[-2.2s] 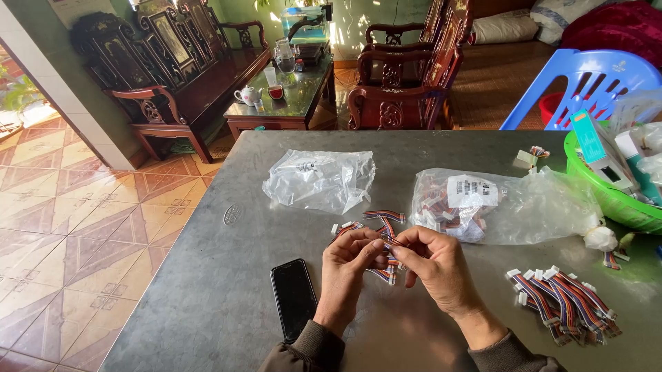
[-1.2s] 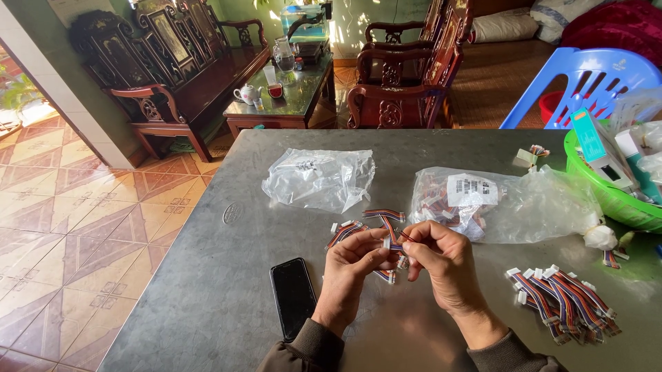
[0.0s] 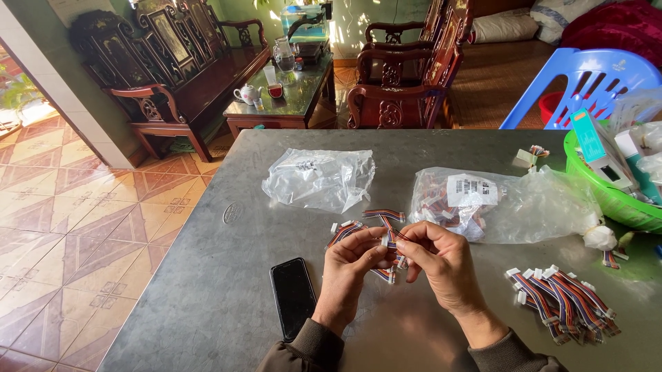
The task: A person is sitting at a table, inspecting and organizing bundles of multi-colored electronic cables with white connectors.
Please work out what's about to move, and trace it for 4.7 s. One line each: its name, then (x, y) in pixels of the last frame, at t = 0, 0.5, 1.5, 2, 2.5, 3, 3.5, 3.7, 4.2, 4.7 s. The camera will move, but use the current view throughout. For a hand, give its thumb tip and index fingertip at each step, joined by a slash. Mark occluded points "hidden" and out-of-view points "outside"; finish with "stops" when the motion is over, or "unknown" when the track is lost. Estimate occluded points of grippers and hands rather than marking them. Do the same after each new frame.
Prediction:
right hand: (400, 242)/(401, 253) (399, 246)/(402, 252) (398, 243)/(399, 253) (396, 244)/(402, 255) (402, 234)/(389, 246) (392, 243)/(389, 249) (391, 245)/(392, 253) stops

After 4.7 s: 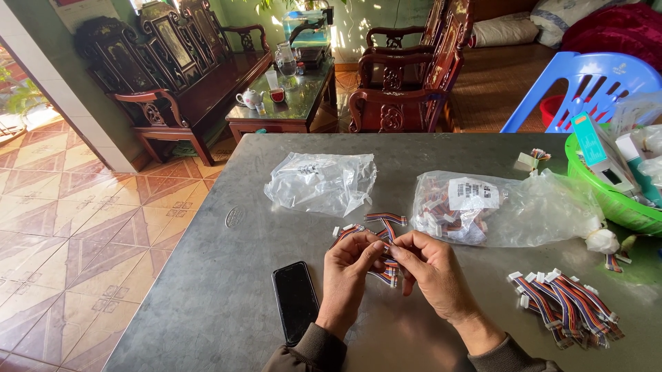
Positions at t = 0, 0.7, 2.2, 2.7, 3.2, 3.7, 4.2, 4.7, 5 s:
left hand: (382, 243)/(382, 246) (389, 258)/(387, 243) (388, 253)/(388, 236) (388, 253)/(387, 236) (389, 253)/(388, 237) (387, 253)/(387, 236) (382, 247)/(379, 240) stops
right hand: (392, 248)/(388, 258) (405, 248)/(406, 254) (402, 246)/(401, 255) (399, 248)/(401, 256) (399, 249)/(401, 256) (398, 246)/(399, 255) (402, 238)/(387, 252) (391, 249)/(391, 257) (393, 251)/(393, 259)

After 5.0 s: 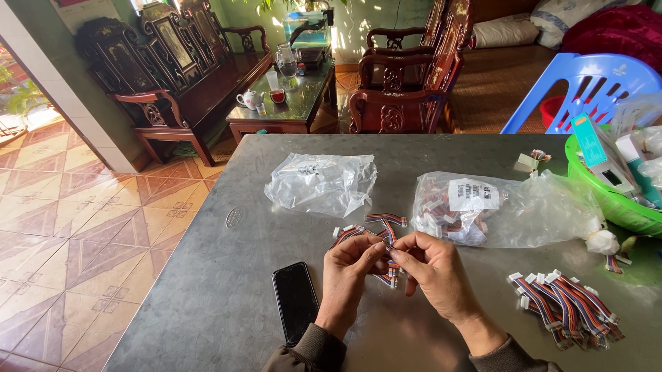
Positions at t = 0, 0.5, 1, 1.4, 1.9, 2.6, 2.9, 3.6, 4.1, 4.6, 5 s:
right hand: (393, 252)/(394, 259) (396, 252)/(397, 258) (407, 249)/(409, 259) (409, 250)/(416, 262) (408, 251)/(415, 263) (405, 246)/(412, 260) (410, 241)/(401, 254) (397, 249)/(400, 257) stops

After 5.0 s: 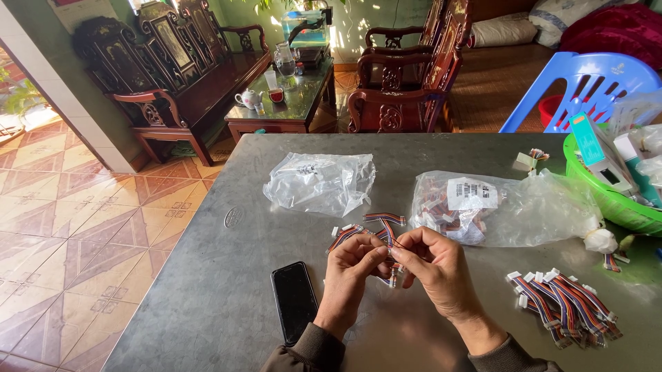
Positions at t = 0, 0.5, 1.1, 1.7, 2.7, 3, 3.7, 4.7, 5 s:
left hand: (386, 248)/(385, 254) (386, 248)/(384, 253) (386, 247)/(385, 254) (386, 247)/(384, 253) (388, 255)/(387, 239) stops

